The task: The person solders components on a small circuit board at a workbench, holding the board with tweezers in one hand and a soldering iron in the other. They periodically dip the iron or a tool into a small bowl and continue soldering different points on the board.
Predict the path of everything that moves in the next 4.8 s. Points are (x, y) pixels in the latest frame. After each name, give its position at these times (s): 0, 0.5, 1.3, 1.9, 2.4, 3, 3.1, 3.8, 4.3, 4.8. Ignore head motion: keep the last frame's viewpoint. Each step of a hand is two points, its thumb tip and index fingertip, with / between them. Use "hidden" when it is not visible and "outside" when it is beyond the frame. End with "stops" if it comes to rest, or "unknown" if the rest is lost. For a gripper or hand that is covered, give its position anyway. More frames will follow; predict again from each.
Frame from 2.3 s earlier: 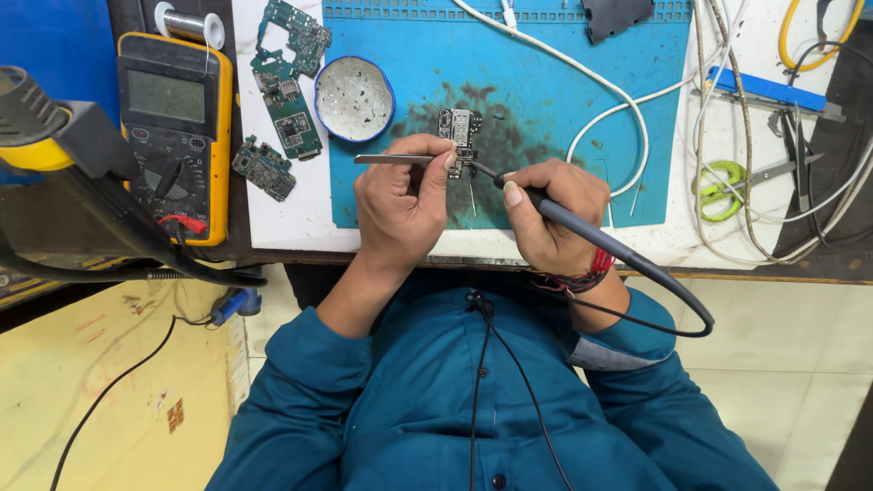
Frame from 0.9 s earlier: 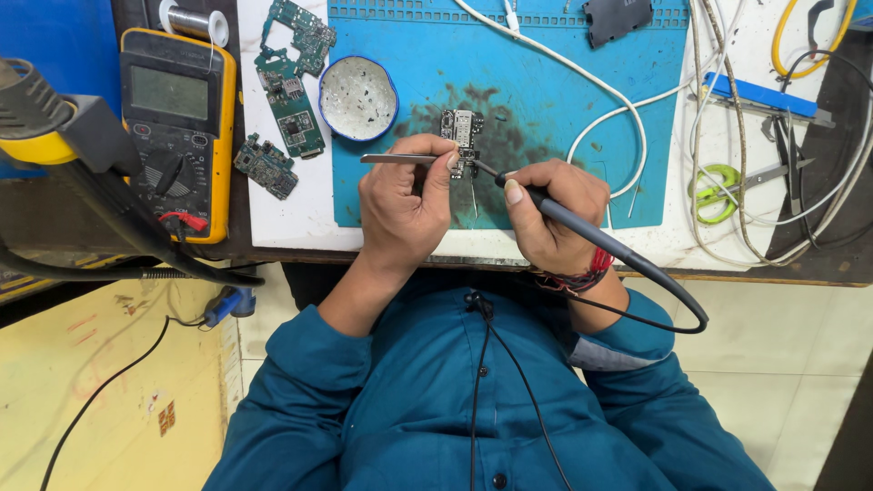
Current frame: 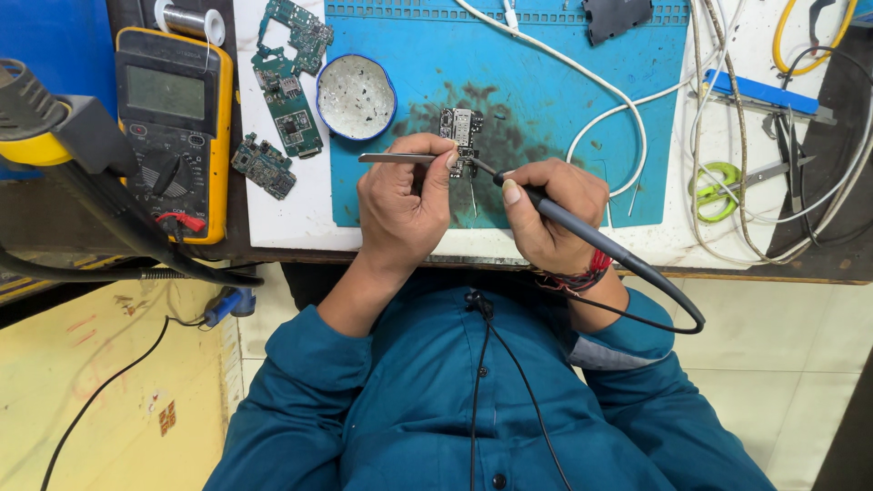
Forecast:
soldering iron: (566, 220) (566, 222) (566, 221) (565, 221) (565, 222) (565, 222) (563, 220) (562, 221) (564, 222) (524, 207)
metal tweezers: (406, 158) (407, 159) (408, 159) (406, 159) (407, 159) (407, 159) (407, 159) (404, 159) (405, 158) (387, 166)
left hand: (452, 151)/(448, 146) (452, 152)/(448, 147) (453, 152)/(449, 147) (450, 151)/(445, 146) (451, 151)/(446, 146) (451, 151)/(446, 146) (451, 151)/(446, 146) (449, 151)/(444, 146) (450, 150)/(445, 144) (436, 163)/(434, 153)
right hand: (508, 181)/(514, 181) (510, 182)/(514, 182) (510, 182)/(514, 182) (509, 182)/(513, 182) (510, 182)/(514, 182) (510, 182)/(512, 182) (509, 180)/(510, 180) (507, 182)/(511, 182) (508, 184)/(511, 184) (499, 168)/(495, 140)

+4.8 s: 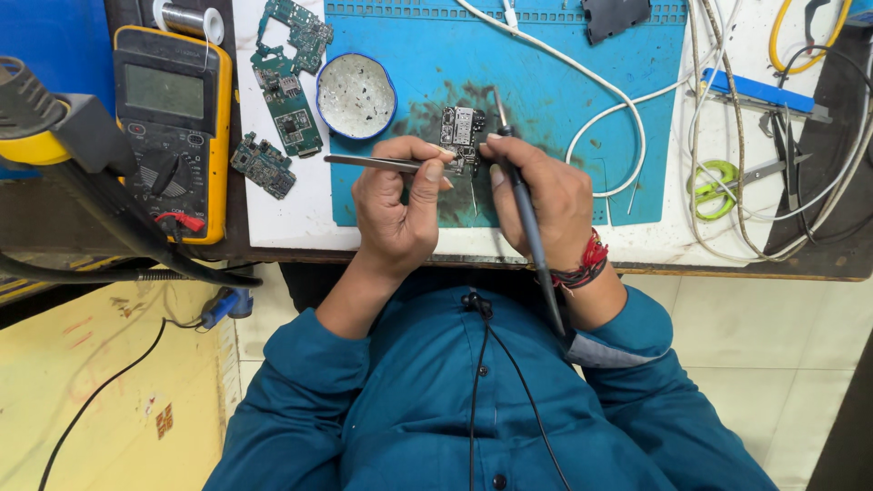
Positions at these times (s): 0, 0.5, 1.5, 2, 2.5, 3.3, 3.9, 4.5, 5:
soldering iron: (524, 205) (526, 201) (577, 213) (572, 216) (569, 218) (562, 209) (570, 225) stops
metal tweezers: (386, 164) (399, 154) (410, 157) (413, 160) (413, 161) (394, 234) (402, 187) stops
left hand: (436, 160)/(434, 150) (445, 163)/(448, 154) (455, 153)/(451, 145) (457, 154)/(453, 143) (457, 154)/(453, 144) (429, 217)/(417, 189) (446, 170)/(437, 165) stops
right hand: (499, 166)/(494, 138) (499, 166)/(507, 130) (516, 176)/(521, 174) (504, 178)/(513, 176) (504, 180)/(510, 177) (512, 178)/(535, 153) (514, 184)/(517, 186) stops

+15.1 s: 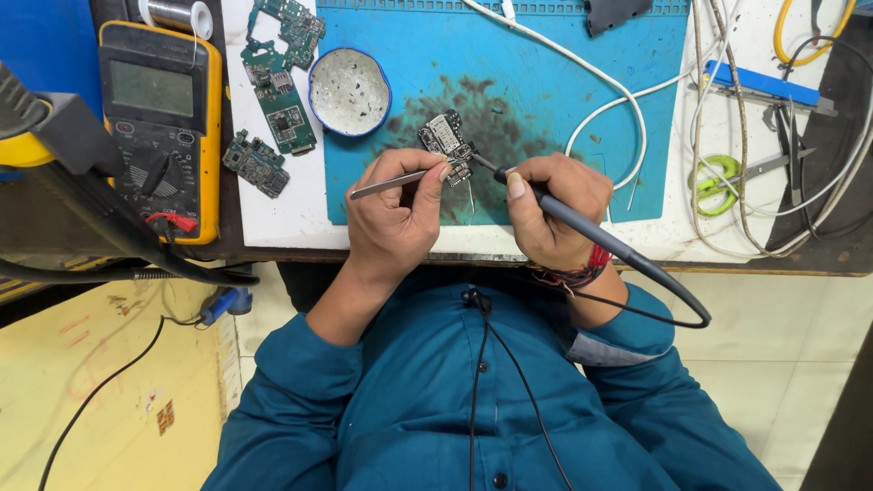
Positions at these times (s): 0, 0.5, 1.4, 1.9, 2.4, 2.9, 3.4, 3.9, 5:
left hand: (446, 165)/(436, 160) (446, 164)/(436, 159) (446, 165)/(436, 160) (447, 165)/(437, 160) (446, 165)/(436, 160) (446, 165)/(436, 160) (446, 164)/(436, 161) (446, 165)/(436, 160) (433, 162)/(416, 159)

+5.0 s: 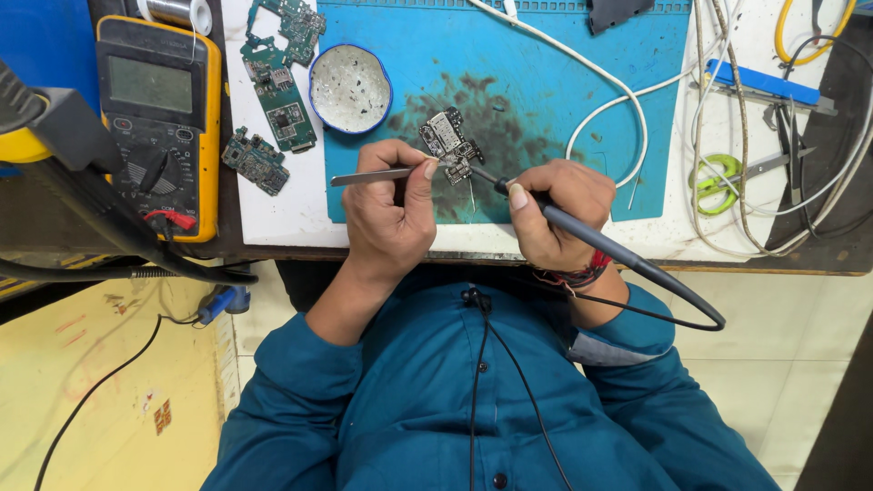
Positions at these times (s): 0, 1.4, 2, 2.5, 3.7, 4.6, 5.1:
soldering iron: (577, 228) (515, 207) (568, 216) (566, 221) (547, 206) (583, 215) (583, 216)
small black circuit board with silver shield: (450, 145) (451, 141) (465, 141) stops
right hand: (516, 184)/(521, 191) (487, 168)/(485, 133) (509, 171)/(517, 161) (504, 181)/(507, 183) (503, 166)/(521, 154) (513, 176)/(516, 183) (511, 178)/(517, 185)

